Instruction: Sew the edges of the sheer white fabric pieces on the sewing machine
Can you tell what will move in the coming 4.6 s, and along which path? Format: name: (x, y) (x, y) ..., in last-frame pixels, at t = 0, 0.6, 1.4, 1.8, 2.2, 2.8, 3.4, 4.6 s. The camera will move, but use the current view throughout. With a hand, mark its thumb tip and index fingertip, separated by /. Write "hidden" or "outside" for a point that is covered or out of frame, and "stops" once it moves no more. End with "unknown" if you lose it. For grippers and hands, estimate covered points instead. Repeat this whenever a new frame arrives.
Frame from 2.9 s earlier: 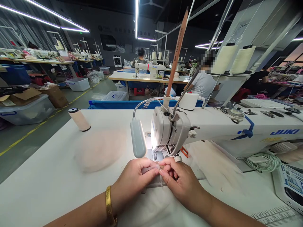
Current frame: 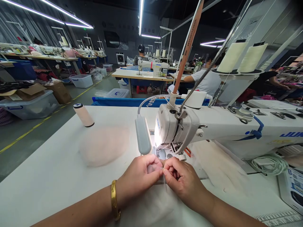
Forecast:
sheer white fabric piece: (160, 201) (161, 197) (159, 180) (159, 173) (158, 169) (160, 162) (160, 168) (158, 162)
left hand: (161, 173)/(159, 174) (154, 168)/(155, 167) (156, 166)/(160, 169) (154, 164)/(158, 163) (159, 179)/(154, 171) (153, 165)/(157, 166) (147, 174)/(152, 182) (152, 160)/(155, 167)
right hand: (165, 169)/(167, 176) (165, 165)/(167, 173) (169, 164)/(161, 168) (168, 162)/(159, 161) (169, 169)/(160, 168) (166, 159)/(163, 165) (170, 172)/(172, 183) (169, 164)/(159, 165)

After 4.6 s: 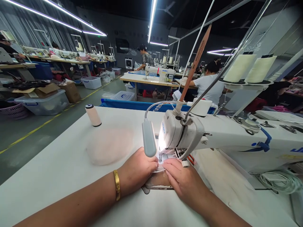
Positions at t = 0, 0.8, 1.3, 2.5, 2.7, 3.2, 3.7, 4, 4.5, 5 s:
sheer white fabric piece: (160, 166) (156, 168) (167, 164) (163, 164) (163, 163) (163, 162) (161, 159) (158, 158) (153, 154) (123, 218)
left hand: (155, 164)/(157, 171) (154, 156)/(151, 162) (153, 163)/(150, 171) (155, 170)/(161, 175) (156, 171)/(160, 177) (155, 169)/(159, 176) (154, 161)/(157, 167) (154, 152)/(155, 156) unknown
right hand: (171, 169)/(161, 169) (170, 171)/(162, 170) (183, 166)/(175, 168) (173, 179)/(163, 183) (174, 177)/(161, 180) (173, 177)/(160, 174) (175, 172)/(159, 168) (173, 170)/(161, 162) (173, 170)/(160, 166) (128, 216)/(126, 169)

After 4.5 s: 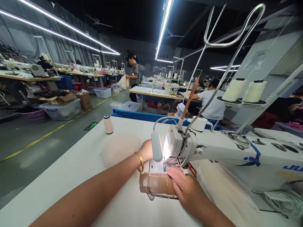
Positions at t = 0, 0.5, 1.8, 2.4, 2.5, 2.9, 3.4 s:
sheer white fabric piece: (159, 163) (136, 210) (61, 196) (70, 205) (73, 205) (91, 194) (97, 195)
right hand: (177, 180)/(165, 174) (137, 214)/(137, 172) (82, 175)/(87, 157) (87, 209)/(98, 182) (86, 212)/(92, 184) (83, 216)/(84, 196) outside/(100, 201)

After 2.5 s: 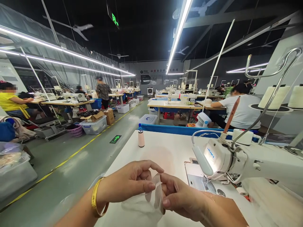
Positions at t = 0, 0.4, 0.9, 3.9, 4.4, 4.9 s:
sheer white fabric piece: (148, 203) (160, 195) (165, 197) (223, 216) (220, 220) (213, 218)
left hand: (158, 187)/(164, 176) (163, 195)/(166, 180) (168, 207)/(169, 188) (207, 209)/(220, 205) (221, 210)/(206, 206) (213, 209)/(205, 202)
right hand: (163, 209)/(154, 188) (165, 212)/(152, 197) outside/(163, 205) outside outside outside

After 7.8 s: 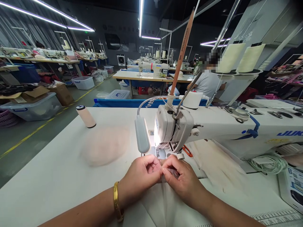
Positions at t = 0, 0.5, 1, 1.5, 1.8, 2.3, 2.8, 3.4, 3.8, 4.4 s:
sheer white fabric piece: (161, 199) (162, 200) (163, 199) (163, 191) (163, 187) (163, 184) (161, 180) (163, 161) (162, 160) (162, 170)
left hand: (163, 173)/(157, 174) (165, 173)/(161, 167) (159, 167)/(150, 177) (156, 166)/(160, 174) (156, 164)/(158, 172) (156, 164)/(158, 168) (157, 216)/(158, 186) (154, 166)/(156, 165) (159, 160)/(162, 162) (161, 178)/(163, 186)
right hand: (164, 169)/(166, 176) (164, 169)/(165, 176) (164, 165)/(166, 172) (165, 162)/(163, 164) (168, 164)/(159, 167) (167, 161)/(159, 158) (161, 199)/(162, 176) (169, 161)/(166, 168) (171, 159)/(168, 169) (164, 183)/(174, 191)

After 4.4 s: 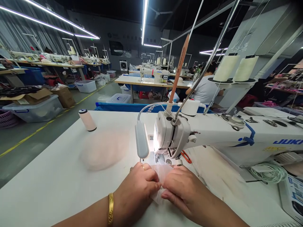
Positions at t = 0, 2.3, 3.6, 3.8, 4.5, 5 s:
sheer white fabric piece: (161, 177) (159, 172) (156, 161) (154, 170) (159, 175) (158, 174)
left hand: (160, 185)/(161, 193) (153, 173)/(156, 180) (152, 167)/(148, 164) (157, 181)/(149, 183) (154, 175)/(156, 181) (151, 168)/(154, 173)
right hand: (162, 190)/(173, 198) (165, 177)/(160, 177) (167, 172)/(159, 167) (167, 178)/(154, 173) (168, 176)/(160, 183) (172, 173)/(158, 173)

